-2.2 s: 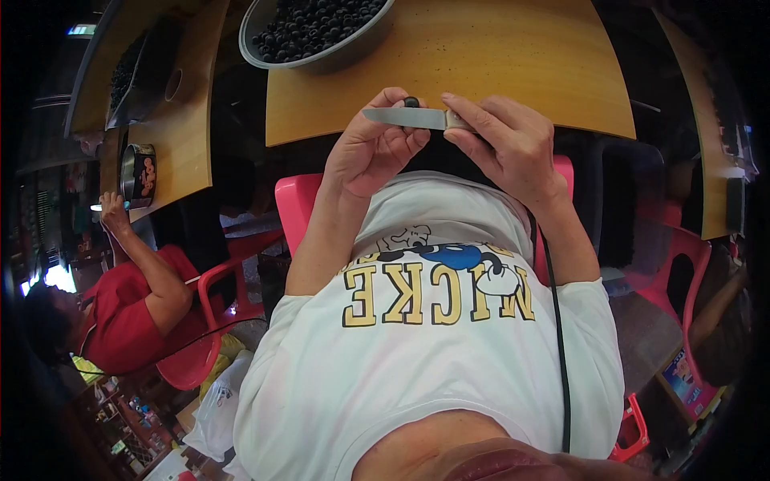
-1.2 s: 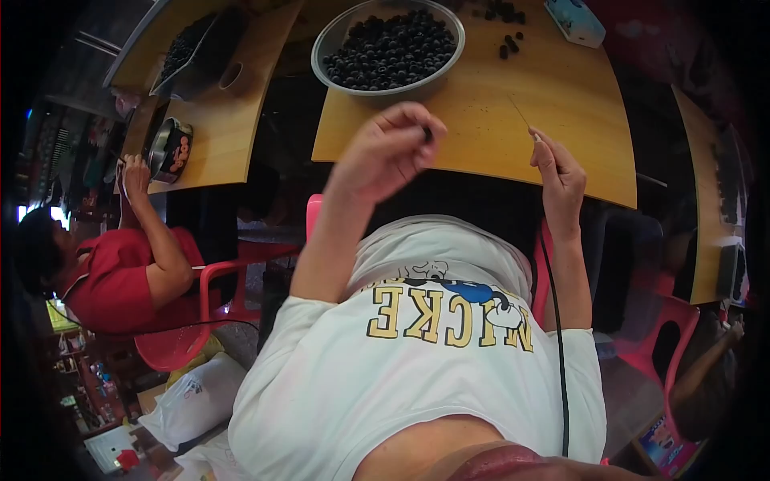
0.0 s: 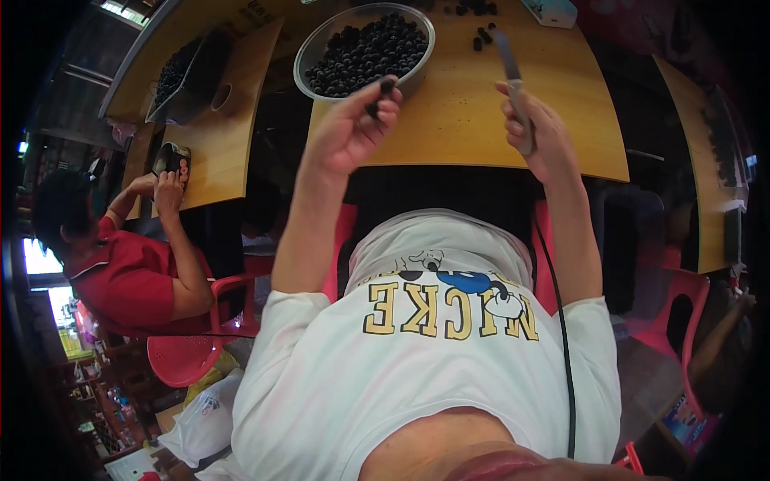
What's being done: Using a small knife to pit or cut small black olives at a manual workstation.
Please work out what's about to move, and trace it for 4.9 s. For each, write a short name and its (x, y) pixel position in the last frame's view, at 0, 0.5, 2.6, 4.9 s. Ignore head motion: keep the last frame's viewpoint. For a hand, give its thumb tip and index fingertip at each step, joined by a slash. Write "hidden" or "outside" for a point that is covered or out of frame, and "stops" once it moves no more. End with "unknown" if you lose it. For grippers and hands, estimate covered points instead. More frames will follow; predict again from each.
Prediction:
small paring knife: (514, 82) (473, 74) (496, 113) (466, 153)
black olive: (373, 111) (401, 136) hidden hidden
black olive: (387, 87) (419, 114) (432, 140) hidden
left hand: (373, 83)/(391, 82) (403, 112)/(418, 104) (421, 137)/(434, 131) (430, 125)/(440, 124)
right hand: (524, 90)/(499, 87) (483, 74)/(468, 84) (505, 131)/(508, 111) (482, 166)/(479, 141)

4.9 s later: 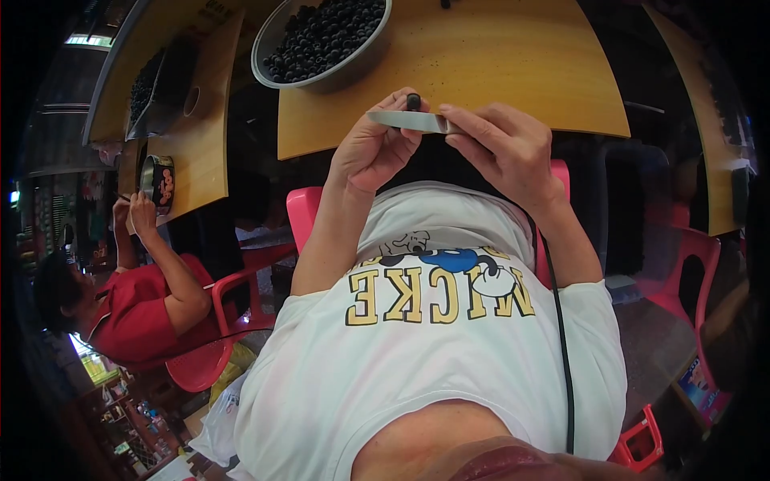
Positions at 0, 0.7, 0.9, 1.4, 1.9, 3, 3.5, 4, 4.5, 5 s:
small paring knife: (438, 123) (438, 118) (435, 122) (497, 66) (496, 70) (492, 71) (497, 70) (490, 73) (472, 90) (440, 122)
black olive: hidden hidden hidden hidden hidden hidden hidden hidden (417, 78) (425, 104)
left hand: (396, 97)/(409, 93) (393, 106)/(405, 98) (392, 109)/(401, 101) (387, 108)/(407, 98) (313, 65)/(323, 56) (325, 8)/(329, 12) outside (349, 17)/(353, 4) (397, 78)/(410, 66) (406, 98)/(419, 93)
right hand: (459, 134)/(450, 108) (459, 133)/(450, 104) (459, 135)/(448, 109) (504, 81)/(503, 63) (502, 83)/(498, 68) (500, 84)/(497, 68) (501, 84)/(497, 68) (500, 85)/(495, 68) (485, 107)/(481, 80) (461, 137)/(457, 107)

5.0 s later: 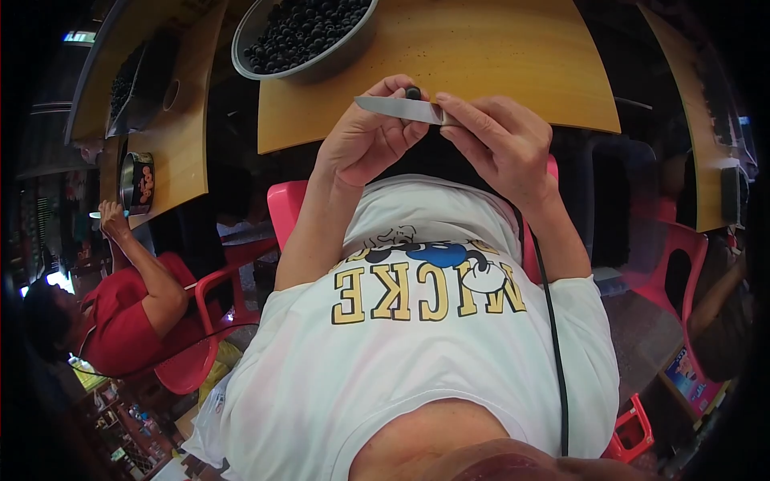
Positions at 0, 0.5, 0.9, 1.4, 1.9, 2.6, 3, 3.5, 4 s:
small paring knife: (428, 113) (471, 63) (502, 55) (486, 58) (484, 62) (445, 98) (429, 109) (428, 105) (485, 55)
black olive: (413, 94) (402, 101) (365, 69) hidden hidden (379, 111) (389, 121) (386, 118) (381, 119)
black olive: hidden hidden hidden hidden (294, 10) (399, 76) (410, 89) (405, 89) (398, 92)
left hand: (392, 88)/(406, 83) (385, 100)/(403, 84) (349, 64)/(364, 51) (315, 34)/(317, 26) (288, 15)/(306, 8) (378, 79)/(392, 76) (387, 89)/(405, 86) (383, 93)/(403, 87) (382, 88)/(401, 81)
right hand: (450, 129)/(447, 98) (487, 83)/(486, 60) (505, 71)/(504, 52) (494, 74)/(492, 57) (492, 76)/(491, 58) (465, 110)/(460, 80) (449, 126)/(446, 95) (451, 121)/(445, 93) (495, 69)/(495, 50)

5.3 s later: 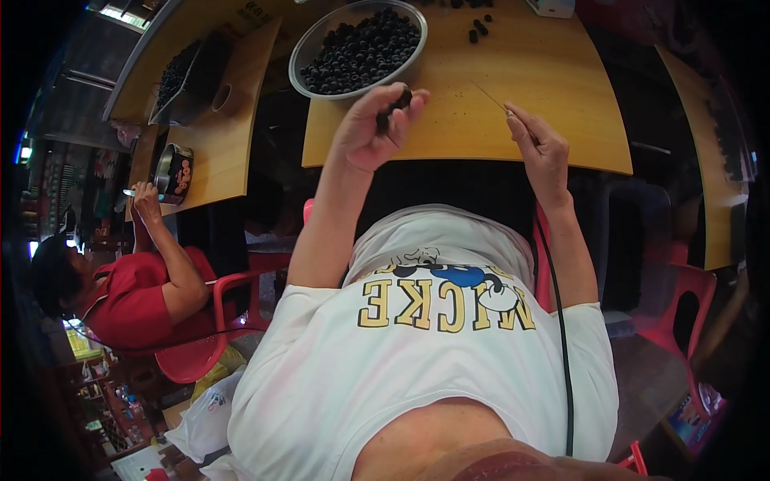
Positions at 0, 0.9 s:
small paring knife: (505, 109) (460, 150)
black olive: (383, 121) (419, 157)
black olive: (404, 97) (447, 132)
left hand: (388, 85)/(409, 87) (430, 124)/(442, 126)
right hand: (512, 120)/(510, 104) (478, 163)/(475, 138)

